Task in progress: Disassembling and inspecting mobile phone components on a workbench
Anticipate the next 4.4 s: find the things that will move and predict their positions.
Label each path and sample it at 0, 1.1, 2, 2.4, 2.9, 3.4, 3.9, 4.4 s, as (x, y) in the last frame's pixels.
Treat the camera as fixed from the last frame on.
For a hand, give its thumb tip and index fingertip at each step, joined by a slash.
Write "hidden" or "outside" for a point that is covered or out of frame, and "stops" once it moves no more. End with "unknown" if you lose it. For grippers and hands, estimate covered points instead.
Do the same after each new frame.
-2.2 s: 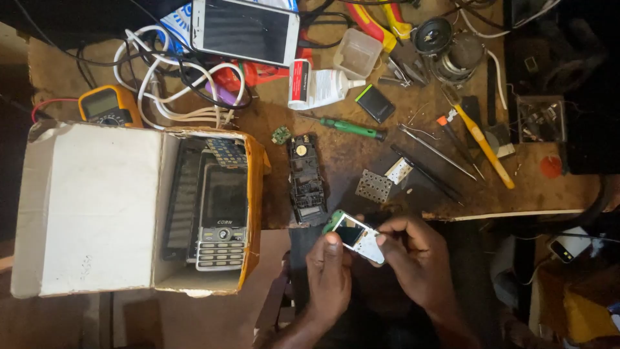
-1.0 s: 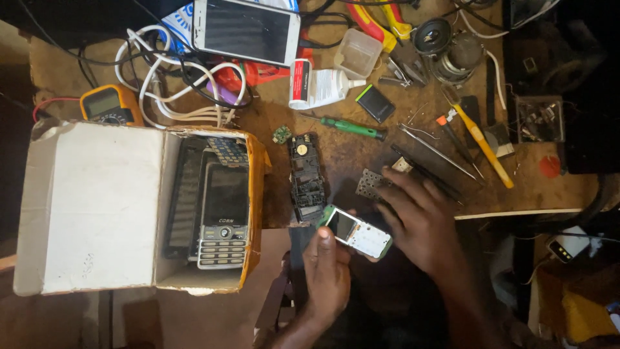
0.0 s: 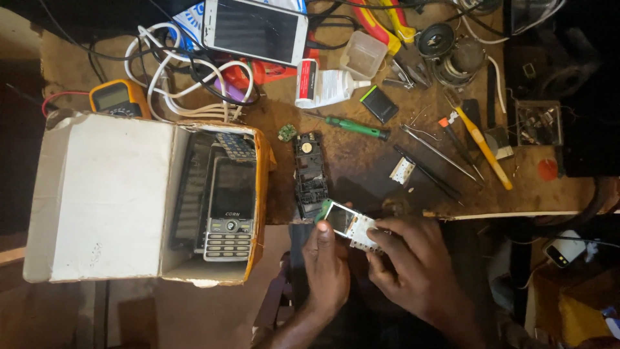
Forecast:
dotted keypad membrane: (367, 236) (369, 231) (372, 234) (374, 238) (376, 239) stops
left hand: (322, 225)/(350, 210) (327, 227)/(355, 210) (364, 239)/(359, 213) (364, 240)/(358, 214) (366, 240)/(361, 215) (372, 241)/(364, 214) (371, 240)/(364, 214) (371, 241)/(367, 221)
right hand: (371, 252)/(371, 235) (371, 245)/(365, 225) (375, 248)/(370, 226) (390, 232)/(382, 229) (391, 229)/(382, 233) (377, 224)/(373, 232) (394, 215)/(377, 221) (393, 236)/(386, 236)

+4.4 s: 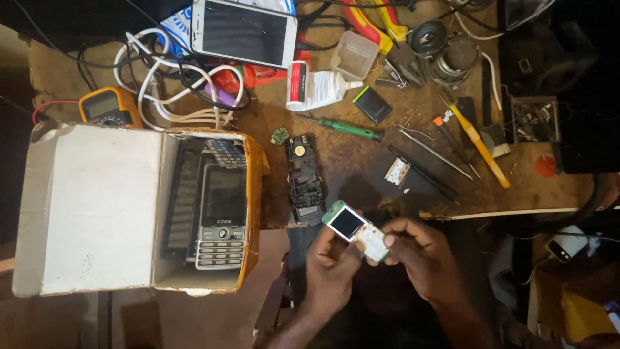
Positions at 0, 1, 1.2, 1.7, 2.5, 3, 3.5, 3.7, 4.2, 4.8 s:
green phone circuit board with screen: (357, 231) (366, 217) (361, 221) (363, 222) (365, 217) (371, 221) (371, 216) (372, 207) (336, 173) (384, 183)
dotted keypad membrane: (373, 243) (374, 231) (370, 234) (371, 236) (372, 234) (377, 236) (379, 232) (382, 219) (345, 184) hidden
black phone housing frame: (305, 175) (305, 175) (305, 175) (305, 175) (305, 175) (305, 175) (305, 175) (305, 175) (303, 170) (340, 188)
left hand: (365, 243)/(360, 223) (362, 240)/(363, 236) (352, 235)/(357, 236) (353, 238)/(355, 234) (363, 240)/(365, 233) (368, 243)/(373, 236) (373, 247)/(370, 246) (370, 251)/(372, 237) (317, 229)/(302, 204) (323, 236)/(311, 208)
right hand: (388, 237)/(381, 237) (392, 234)/(387, 228) (387, 238)/(383, 232) (389, 240)/(385, 233) (390, 243)/(384, 234) (393, 238)/(387, 239) (366, 244)/(378, 200) (365, 225)/(369, 196) (322, 187)/(334, 169) (364, 205)/(369, 182)

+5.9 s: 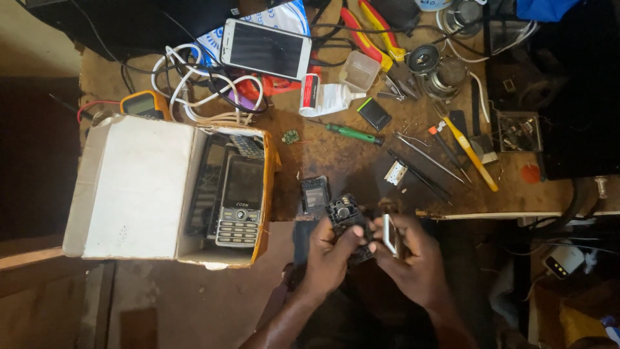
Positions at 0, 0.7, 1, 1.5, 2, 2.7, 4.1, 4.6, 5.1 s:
green phone circuit board with screen: (389, 234) (351, 177) (350, 168) (343, 175) (350, 185) stops
black phone housing frame: (350, 227) (333, 231) (338, 227) (334, 226) (351, 235) (367, 248) (374, 254) (369, 251) (369, 253)
yellow toothbrush: (469, 151) (469, 151) (469, 151) (469, 151) (454, 130) (395, 239) (393, 252) (389, 256) (389, 264)
left hand: (359, 230)/(360, 221) (329, 227)/(341, 217) (322, 224)/(349, 219) (316, 222)/(344, 214) (324, 218)/(372, 214) (350, 226)/(379, 215) (357, 231)/(389, 217) (355, 230)/(385, 214) (356, 234)/(390, 218)
right hand: (371, 249)/(377, 224) (349, 184)/(356, 165) (348, 173)/(354, 166) (343, 185)/(344, 162) (466, 150)/(461, 139) (416, 258)/(414, 243) (414, 268)/(409, 262) (408, 272)/(406, 267) (408, 275)/(405, 271)

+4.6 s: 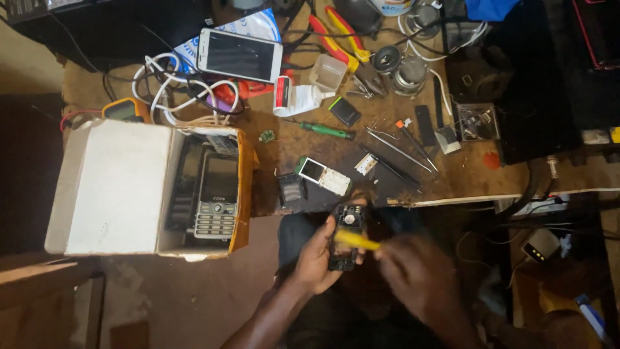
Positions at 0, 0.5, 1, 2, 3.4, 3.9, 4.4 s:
black phone housing frame: (346, 238) (344, 239) (334, 233) (316, 224) (327, 230) (326, 229) (320, 224)
yellow toothbrush: (366, 243) (365, 249) (354, 267) (351, 258) (323, 268) (329, 266) (337, 275)
left hand: (331, 219)/(360, 203) (331, 221)/(363, 205) (320, 219)/(347, 197) (298, 213)/(324, 188) (310, 222)/(335, 196) (309, 216)/(334, 192) (302, 210)/(328, 186)
right hand: (384, 256)/(382, 251) (383, 258)/(380, 254) (369, 273)/(368, 273) (365, 270)/(365, 267) (333, 284)/(334, 283) (338, 281)/(339, 280) (350, 289)/(349, 282)

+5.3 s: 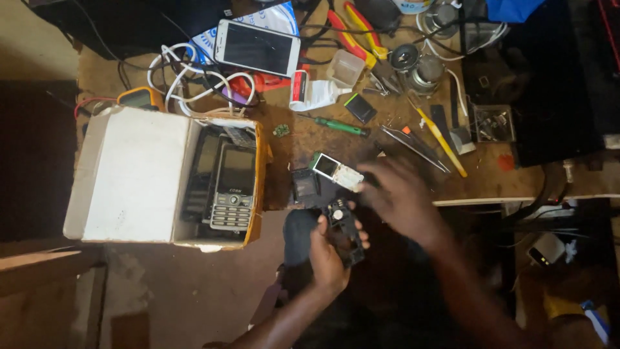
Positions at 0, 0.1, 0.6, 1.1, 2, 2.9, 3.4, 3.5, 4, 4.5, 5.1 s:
green phone circuit board with screen: (337, 172) (337, 172) (333, 168) (332, 167) (348, 226) (351, 225) (352, 228) (356, 228) (372, 234) (378, 235) (381, 238)
dotted keypad membrane: (349, 178) (349, 178) hidden hidden (359, 236) (356, 240) (354, 242) (360, 241) hidden hidden hidden
black phone housing frame: (343, 233) (340, 232) (337, 233) (332, 231) (341, 240) (340, 234) (350, 228) (354, 229) (368, 235) (374, 235) (377, 239)
left hand: (321, 218)/(351, 206) (318, 222)/(344, 210) (313, 225)/(344, 215) (306, 222)/(338, 207) (321, 226)/(341, 206) (328, 225)/(351, 205) (329, 220)/(357, 205) (334, 219)/(365, 211) (372, 240)/(381, 220) (383, 243)/(386, 218) (383, 249)/(392, 234)
right hand: (363, 186)/(359, 169) (346, 189)/(344, 164) (336, 185)/(334, 154) (335, 182)/(329, 150) (338, 244)/(351, 211) (340, 239)/(357, 210) (363, 231)/(365, 213) (379, 218)/(375, 201) (383, 213)/(368, 205) (393, 213)/(377, 206) (389, 217)/(375, 211)

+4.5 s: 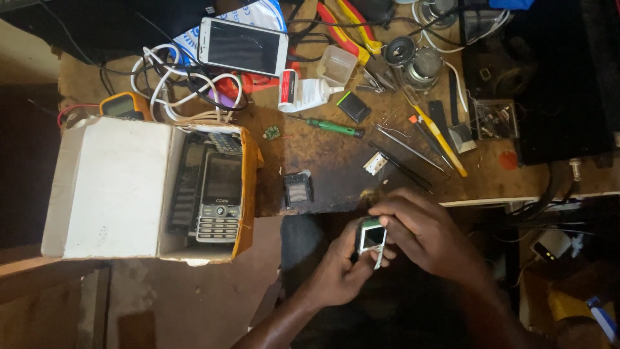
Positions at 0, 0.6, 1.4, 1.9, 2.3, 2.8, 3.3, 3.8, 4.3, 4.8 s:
green phone circuit board with screen: (372, 243) (375, 246) (374, 245) (351, 227) (347, 224) (351, 227) (350, 229) (356, 233) (349, 230) (347, 228)
black phone housing frame: (368, 243) (371, 246) (370, 245) (349, 229) (345, 226) (348, 229) (347, 231) (353, 235) (348, 231) (348, 229)
left hand: (378, 251)/(381, 223) (378, 256)/(388, 240) (378, 252)/(388, 237) (329, 225)/(359, 209) (325, 222)/(353, 199) (353, 247)/(340, 220) (333, 229)/(358, 210) (336, 232)/(360, 205) (345, 241)/(351, 214) (359, 238)/(353, 210)
right hand: (387, 221)/(371, 213) (382, 225)/(369, 218) (378, 221)/(373, 221) (375, 239)/(371, 220) (347, 251)/(363, 222) (353, 251)/(365, 219) (349, 254)/(366, 220) (356, 255)/(369, 223) (351, 253)/(364, 221) (358, 255)/(363, 222)

